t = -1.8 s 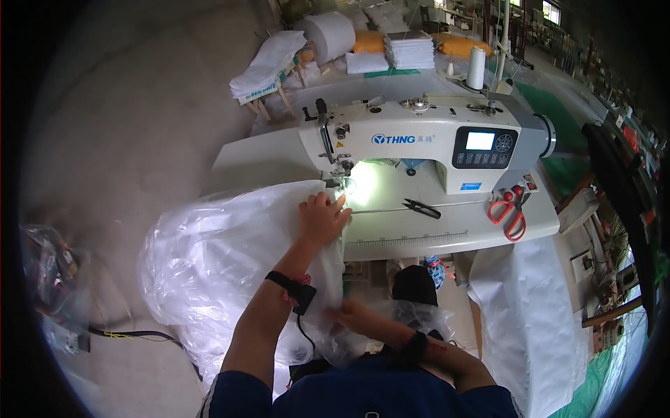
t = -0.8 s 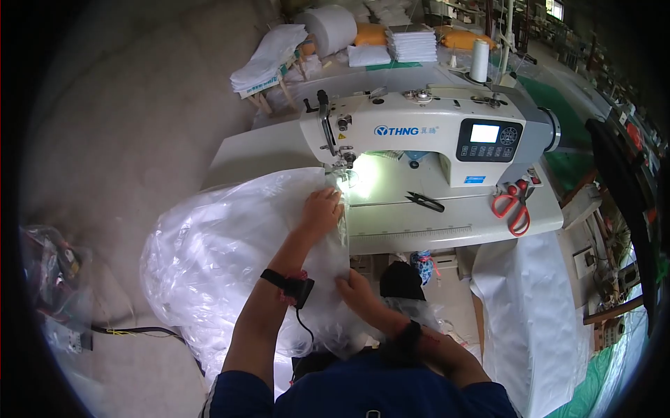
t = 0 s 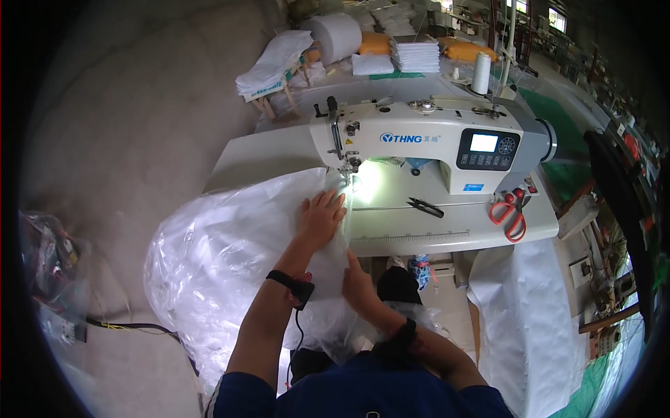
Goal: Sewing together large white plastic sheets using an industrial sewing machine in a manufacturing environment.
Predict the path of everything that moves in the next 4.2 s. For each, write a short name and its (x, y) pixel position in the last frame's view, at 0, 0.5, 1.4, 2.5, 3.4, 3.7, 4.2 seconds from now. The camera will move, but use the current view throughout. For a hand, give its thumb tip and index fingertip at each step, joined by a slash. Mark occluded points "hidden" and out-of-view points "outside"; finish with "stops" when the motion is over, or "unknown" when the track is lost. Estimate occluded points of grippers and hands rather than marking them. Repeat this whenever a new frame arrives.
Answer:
translucent white plastic sheet: (246, 251) (256, 254) (250, 260) (261, 244) (264, 233) (257, 214) (257, 236)
left hand: (342, 212)/(341, 199) (347, 279)/(344, 276) (276, 239)/(279, 225) (282, 228)/(275, 214) (266, 242)/(257, 229) (252, 217)/(247, 205) (277, 253)/(274, 246)
right hand: (344, 274)/(347, 253) (353, 279)/(355, 267) (342, 268)/(348, 270) (349, 230)/(350, 225) (360, 306)/(356, 307) (283, 301)/(293, 299) (378, 286)/(365, 291)

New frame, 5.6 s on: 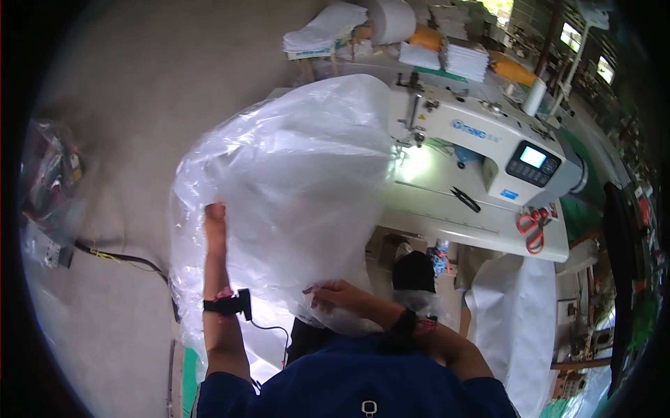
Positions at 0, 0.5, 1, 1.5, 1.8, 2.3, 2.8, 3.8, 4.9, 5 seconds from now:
translucent white plastic sheet: (288, 199) (302, 184) (310, 185) (311, 187) (299, 192) (296, 193) (294, 190) (309, 182) (299, 203) (299, 204)
left hand: (222, 204)/(221, 207) (200, 160)/(200, 158) (243, 152)/(234, 139) (232, 154)/(232, 147) (367, 259)/(360, 253) (372, 257)/(370, 252) (378, 190)/(388, 187) (294, 169)/(287, 157) (176, 233)/(178, 234) (139, 234)/(139, 238)
right hand: (316, 292)/(306, 293) (348, 264)/(341, 273) (347, 241)/(355, 239) (382, 244)/(377, 250) (386, 233)/(385, 231) (390, 217)/(400, 205) (391, 231)/(394, 212) (391, 182)/(399, 176) (355, 306)/(358, 282) (387, 282)/(396, 268)

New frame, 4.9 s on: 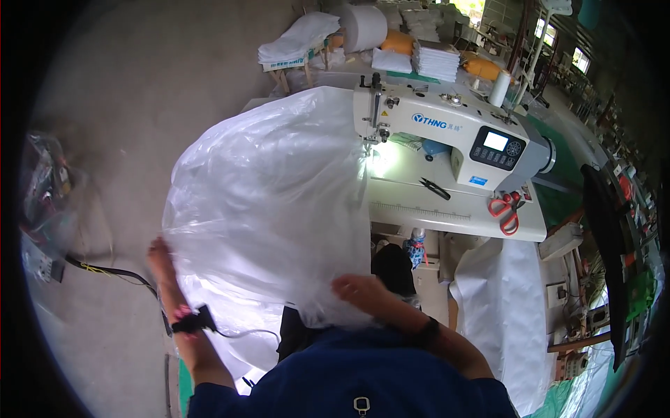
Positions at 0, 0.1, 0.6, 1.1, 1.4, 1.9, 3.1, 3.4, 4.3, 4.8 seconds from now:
translucent white plastic sheet: (277, 204) (277, 204) (281, 188) (280, 184) (277, 186) (279, 187) (279, 178) (281, 163) (296, 174) (296, 168)
left hand: (163, 241)/(165, 242) (128, 243)/(128, 248) (251, 186)/(245, 168) (271, 178)/(265, 164) (319, 252)/(317, 248) (338, 290)/(326, 289) (266, 191)/(258, 178) (267, 175)/(259, 166) (270, 195)/(268, 181) (369, 273)/(372, 249)
right hand: (336, 295)/(337, 274) (365, 272)/(373, 258) (320, 277)/(312, 278) (332, 260)/(325, 255) (337, 247)/(337, 241) (342, 249)/(347, 236) (361, 198)/(364, 189) (363, 182)/(369, 173) (378, 252)/(369, 249) (378, 257)/(369, 250)

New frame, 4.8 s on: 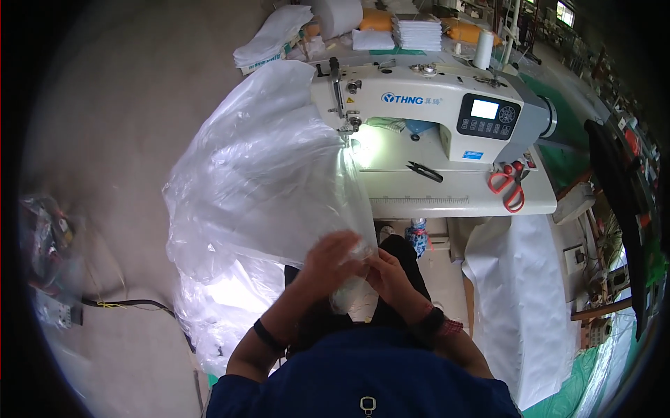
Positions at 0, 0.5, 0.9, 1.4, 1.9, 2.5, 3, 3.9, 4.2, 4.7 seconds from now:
left hand: (360, 276)/(361, 250) (296, 268)/(303, 246) (322, 254)/(324, 248) (322, 225)/(322, 225) (343, 264)/(314, 208) (356, 286)/(362, 280) (354, 230)/(347, 226) (329, 251)/(337, 236) (334, 246)/(344, 233) (343, 247)/(352, 223)

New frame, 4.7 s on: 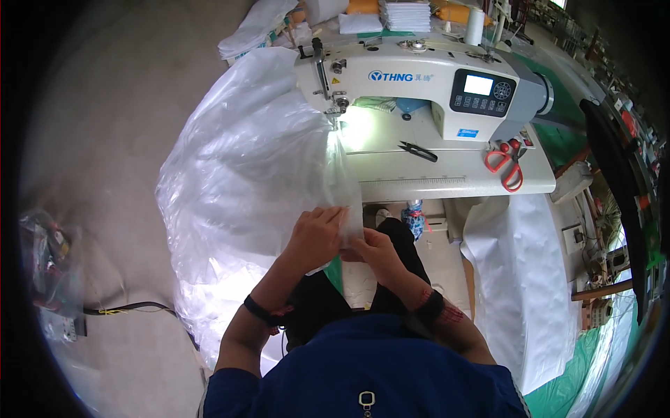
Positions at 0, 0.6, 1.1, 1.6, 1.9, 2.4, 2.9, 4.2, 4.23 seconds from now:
translucent white plastic sheet: (256, 167) (253, 168) (248, 168) (243, 171) (241, 163) (236, 151) (232, 142) (226, 172) (227, 175)
left hand: (337, 234)/(344, 208) (334, 242)/(341, 223) (300, 262)/(300, 236) (244, 245)/(246, 230) (239, 236)/(239, 222) (236, 200)/(238, 187) (240, 179)/(244, 169) (283, 241)/(280, 241) (301, 253)/(295, 253)
right hand: (354, 236)/(344, 235) (351, 231)/(341, 235) (361, 234)/(356, 230) (349, 249)/(349, 231) (349, 228)/(348, 210) (344, 185)/(346, 178) (344, 157)/(347, 153) (312, 278)/(308, 269) (311, 284)/(307, 275)

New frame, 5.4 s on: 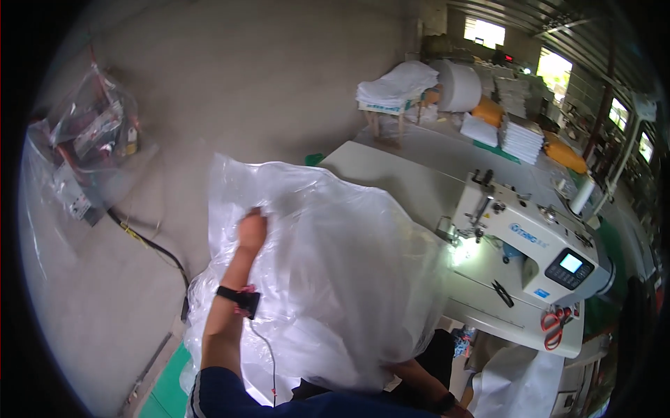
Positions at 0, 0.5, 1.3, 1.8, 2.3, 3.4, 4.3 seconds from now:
translucent white plastic sheet: (319, 266) (345, 258) (379, 288) (414, 254) (367, 275) (432, 302) (432, 302)
white woven plastic sheet: (518, 385) (518, 385) outside outside outside hidden (319, 151)
white woven plastic sheet: hidden hidden hidden hidden hidden outside (527, 416)
left hand: (266, 218)/(262, 213) (333, 205)/(327, 189) (402, 241)/(407, 226) (401, 240)/(406, 225) (396, 235)/(398, 220) (510, 363)/(505, 363) (198, 195)/(182, 196)
right hand: (378, 363)/(382, 347) (402, 380)/(396, 372) outside unknown

